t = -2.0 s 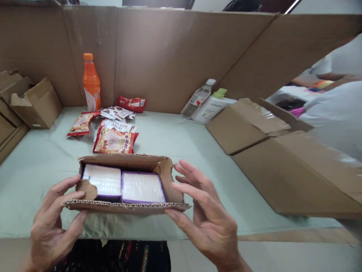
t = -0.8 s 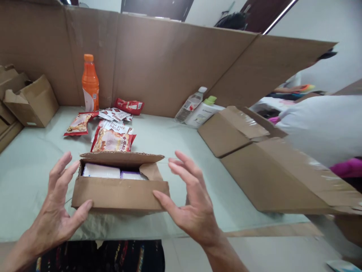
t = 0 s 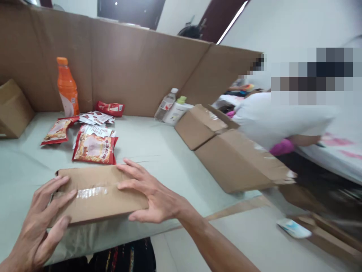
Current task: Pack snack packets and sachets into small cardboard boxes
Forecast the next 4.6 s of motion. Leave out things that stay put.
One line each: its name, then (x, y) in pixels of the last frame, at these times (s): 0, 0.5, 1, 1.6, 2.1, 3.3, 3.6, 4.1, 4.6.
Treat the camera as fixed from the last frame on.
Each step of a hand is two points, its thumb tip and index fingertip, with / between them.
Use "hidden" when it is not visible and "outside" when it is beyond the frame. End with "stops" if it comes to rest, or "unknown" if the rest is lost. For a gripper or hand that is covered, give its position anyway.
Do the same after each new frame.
small cardboard box with tissue packs: (101, 193) (163, 181) (181, 126) (182, 130) stops
small cardboard box with torn flaps: (12, 110) (12, 110) (12, 110) (12, 110) (12, 110) (80, 213) (88, 202) (86, 205) (86, 205)
red and yellow snack packet: (94, 148) (94, 148) (94, 148) (94, 148) (96, 156) (116, 145) stops
right hand: (128, 222)/(118, 190) (186, 194)/(184, 178) (187, 127)/(190, 124) (142, 155)/(145, 150) (109, 154)/(113, 156) (127, 141)/(126, 143) (130, 141)/(131, 141) (143, 139)/(139, 138) outside

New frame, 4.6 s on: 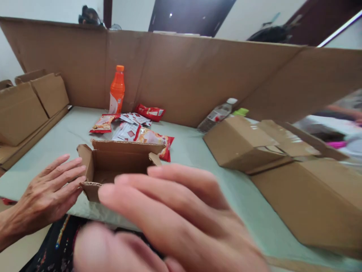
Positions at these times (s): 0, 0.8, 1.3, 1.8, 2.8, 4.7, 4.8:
small cardboard box with torn flaps: (120, 166) (130, 174) (132, 175) (132, 175) (129, 174) (131, 180) (130, 177)
red and yellow snack packet: (155, 141) (155, 141) (155, 141) (155, 141) (130, 157) (124, 171) (130, 170)
left hand: (77, 187)/(90, 183) (110, 189)/(108, 172) (105, 192)/(109, 169) (108, 184)/(116, 155) (111, 180)/(100, 133) (108, 181)/(111, 180) (109, 182)/(108, 184)
right hand: (145, 258)/(118, 249) (145, 217)/(141, 198) (173, 170)/(167, 169) (177, 148)/(179, 145) (150, 158)/(153, 161) (129, 161)/(125, 165) (149, 131)/(146, 136)

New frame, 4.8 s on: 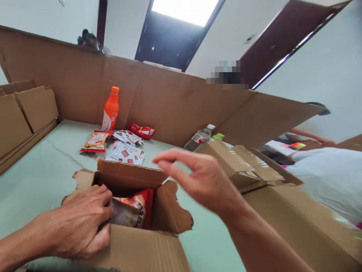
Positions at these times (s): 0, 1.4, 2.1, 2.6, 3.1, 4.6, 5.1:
small cardboard box with torn flaps: (130, 215) (129, 209) (130, 206) (132, 204) (134, 201) (135, 210) (142, 210)
red and yellow snack packet: (131, 209) (141, 216) (138, 211) stops
white Super Meal sachet: (127, 153) (150, 195) (135, 199) (135, 199) (135, 199) (126, 199) (126, 199)
white Super Meal sachet: (128, 137) (128, 137) (128, 137) (127, 136) (208, 140) (137, 193) (137, 193)
left hand: (106, 225)/(104, 227) (119, 235)/(119, 226) (124, 238)/(119, 225) unknown
right hand: (153, 164)/(148, 167) (195, 201)/(170, 195) (160, 154)/(151, 158) (137, 139)/(131, 138) (216, 172)/(216, 142) (178, 213)/(168, 198) (167, 214)/(153, 199)

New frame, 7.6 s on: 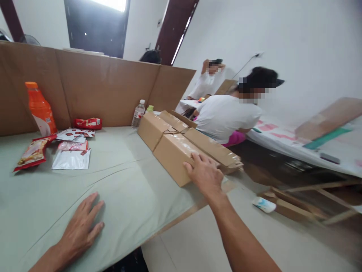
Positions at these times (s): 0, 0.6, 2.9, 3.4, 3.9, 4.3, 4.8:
small cardboard box with barcode flap: outside outside hidden (62, 188) (53, 202) (32, 232) outside
red snack packet: (88, 123) (88, 123) (88, 123) (87, 131) (126, 187) (121, 204) (69, 160)
left hand: (97, 219)/(103, 204) (106, 255)/(106, 230) unknown
right hand: (187, 162)/(191, 157) (89, 178)/(89, 169) (95, 156)/(92, 154) (94, 134)/(96, 130) (132, 179)/(132, 183) (128, 196)/(122, 194) (99, 181)/(87, 180)

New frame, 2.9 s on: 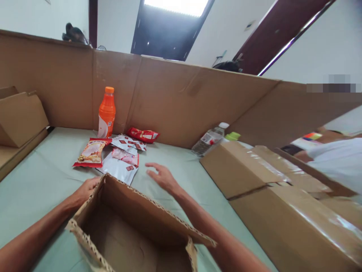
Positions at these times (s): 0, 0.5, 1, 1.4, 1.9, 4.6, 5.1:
small cardboard box with barcode flap: hidden (127, 222) (130, 229) (134, 241) (141, 257) (152, 268) (151, 256)
red snack packet: (143, 135) (144, 138) (213, 250) (200, 271) hidden hidden outside
white Super Meal sachet: (127, 143) (127, 143) (127, 143) (127, 143) (127, 143) hidden (144, 270)
right hand: (147, 170)/(142, 165) (148, 142)/(150, 139) (215, 236)/(207, 237) (204, 258)/(187, 245) unknown

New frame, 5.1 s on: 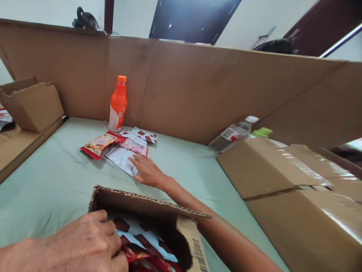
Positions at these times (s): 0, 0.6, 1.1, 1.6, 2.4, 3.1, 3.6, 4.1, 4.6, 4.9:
small cardboard box with barcode flap: (150, 230) (151, 253) (155, 267) (155, 260) (146, 258) (130, 233) (200, 196) (234, 157) (231, 168) (231, 168)
red snack packet: (144, 261) outside outside outside outside hidden hidden hidden hidden hidden
white Super Meal sachet: (141, 236) (146, 258) outside outside outside hidden hidden hidden hidden hidden
white Super Meal sachet: (124, 159) (141, 154) (151, 239) (138, 235) (141, 238) hidden hidden hidden hidden hidden
left hand: (119, 266)/outside (104, 269)/outside (109, 269)/outside outside (95, 257)/(107, 236) (89, 248)/(105, 220) (145, 190)/(143, 164) (143, 207)/(148, 193) (144, 232)/(147, 211) (81, 180)/(86, 167)
right hand: (135, 174)/(128, 158) (157, 158)/(149, 160) (230, 258)/(198, 270) (150, 231)/(146, 241) (178, 209)/(164, 203) outside/(151, 232) (219, 220)/(217, 197) (241, 166)/(259, 159) (149, 192)/(147, 183) (150, 196)/(148, 186)

